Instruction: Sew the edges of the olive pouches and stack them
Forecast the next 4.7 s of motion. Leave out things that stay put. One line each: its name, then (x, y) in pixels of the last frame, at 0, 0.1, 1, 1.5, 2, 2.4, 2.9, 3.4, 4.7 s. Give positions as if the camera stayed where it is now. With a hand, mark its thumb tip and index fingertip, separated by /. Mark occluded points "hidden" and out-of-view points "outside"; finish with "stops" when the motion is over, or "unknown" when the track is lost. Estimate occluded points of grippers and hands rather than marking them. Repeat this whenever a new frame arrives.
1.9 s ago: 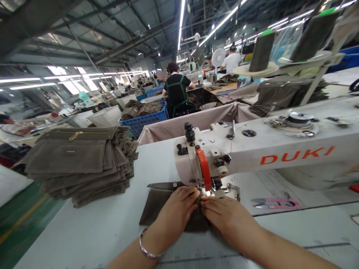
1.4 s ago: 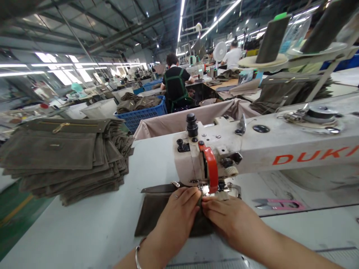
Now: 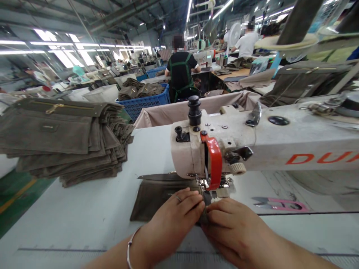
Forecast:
olive zippered pouch: (168, 200) (168, 197) (170, 191) (170, 191) (169, 190) (168, 187) (169, 174) (169, 166) (175, 229)
left hand: (193, 216)/(207, 206) (193, 213)/(207, 203) (196, 221)/(204, 217) (199, 215)/(206, 217) (198, 217)/(205, 218) (194, 218)/(202, 216) (195, 194)/(201, 195) (194, 180)/(200, 178) (194, 200)/(204, 193)
right hand: (210, 237)/(200, 235) (209, 234)/(199, 232) (214, 228)/(203, 226) (216, 228)/(204, 226) (217, 231)/(203, 225) (216, 228)/(200, 221) (212, 208)/(201, 195) (211, 205)/(200, 191) (223, 189)/(218, 184)

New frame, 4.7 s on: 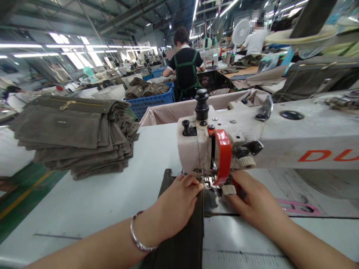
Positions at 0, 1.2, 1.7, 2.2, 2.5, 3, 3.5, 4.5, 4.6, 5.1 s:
olive zippered pouch: (178, 224) (185, 238) (186, 230) (185, 226) (182, 225) (183, 218) (184, 223) (183, 203) (183, 197) (182, 180)
left hand: (198, 196)/(208, 190) (185, 208)/(209, 202) (189, 213)/(207, 209) (195, 209)/(208, 196) (197, 212)/(206, 196) outside/(206, 260) outside (203, 261)/(210, 255) (202, 250)/(209, 245) (198, 214)/(209, 210)
right hand: (228, 187)/(223, 182) (208, 254)/(215, 258) (221, 213)/(206, 205) (220, 222)/(202, 214) (224, 219)/(202, 206) outside outside unknown

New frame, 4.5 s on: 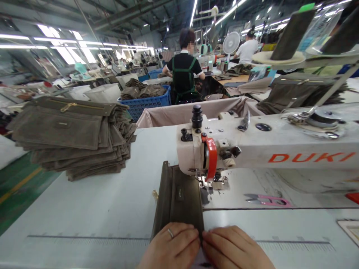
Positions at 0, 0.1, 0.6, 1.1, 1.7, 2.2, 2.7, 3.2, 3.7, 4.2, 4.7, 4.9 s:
olive zippered pouch: (179, 200) (179, 195) (179, 179) (177, 165) (175, 161) (170, 206) (171, 208) (171, 210) (171, 191) (171, 175) (172, 179) (172, 180)
left hand: (196, 248)/(202, 244) (195, 239)/(201, 235) (192, 210)/(202, 206) (191, 185)/(197, 185) (190, 179)/(196, 179) (193, 237)/(197, 208) (190, 228)/(194, 220) (197, 232)/(205, 220) (195, 212)/(202, 197) (190, 195)/(196, 187) (194, 195)/(197, 192) (193, 194)/(197, 189)

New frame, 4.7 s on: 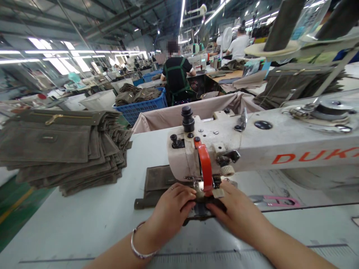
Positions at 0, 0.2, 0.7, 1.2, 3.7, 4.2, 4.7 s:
olive zippered pouch: (47, 136) (47, 136) (47, 136) (47, 136) (47, 136) (49, 138) (164, 210)
left hand: (195, 202)/(198, 199) (194, 201)/(198, 195) (196, 202)/(200, 201) (196, 192)/(199, 193) unknown
right hand: (213, 202)/(207, 196) (211, 199)/(207, 200) (212, 202)/(206, 204) (209, 195)/(202, 194) unknown

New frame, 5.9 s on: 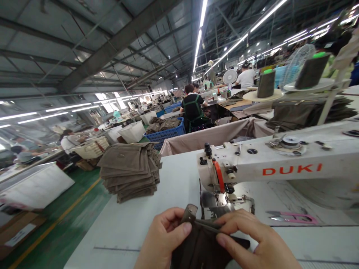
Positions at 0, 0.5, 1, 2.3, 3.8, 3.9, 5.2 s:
olive zippered pouch: (197, 244) (195, 249) (195, 209) (197, 217) (196, 215) (196, 215) (194, 205)
right hand: (221, 235)/(221, 240) (224, 259)/(215, 256) (220, 212)/(215, 214) (229, 222)/(219, 219) (234, 238)/(227, 237) (233, 240)/(227, 239) (235, 227)/(227, 226)

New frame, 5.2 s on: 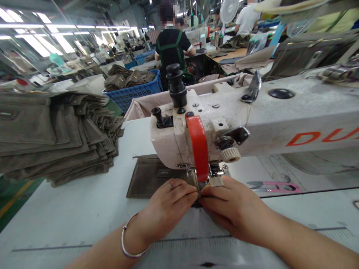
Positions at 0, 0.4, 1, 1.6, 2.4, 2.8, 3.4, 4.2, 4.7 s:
olive zippered pouch: (163, 179) (163, 179) (163, 162) (163, 159) (171, 224) (177, 233) (181, 228) (177, 206) (174, 193)
left hand: (191, 201)/(200, 197) (193, 204)/(201, 201) (187, 180)/(194, 181) (186, 175)/(192, 173) (160, 209)/(160, 198) (163, 261)/(158, 224) outside unknown
right hand: (210, 208)/(200, 207) (212, 207)/(196, 204) (208, 194)/(196, 183) (208, 193)/(196, 182) (197, 204)/(197, 184) (193, 261)/outside outside unknown

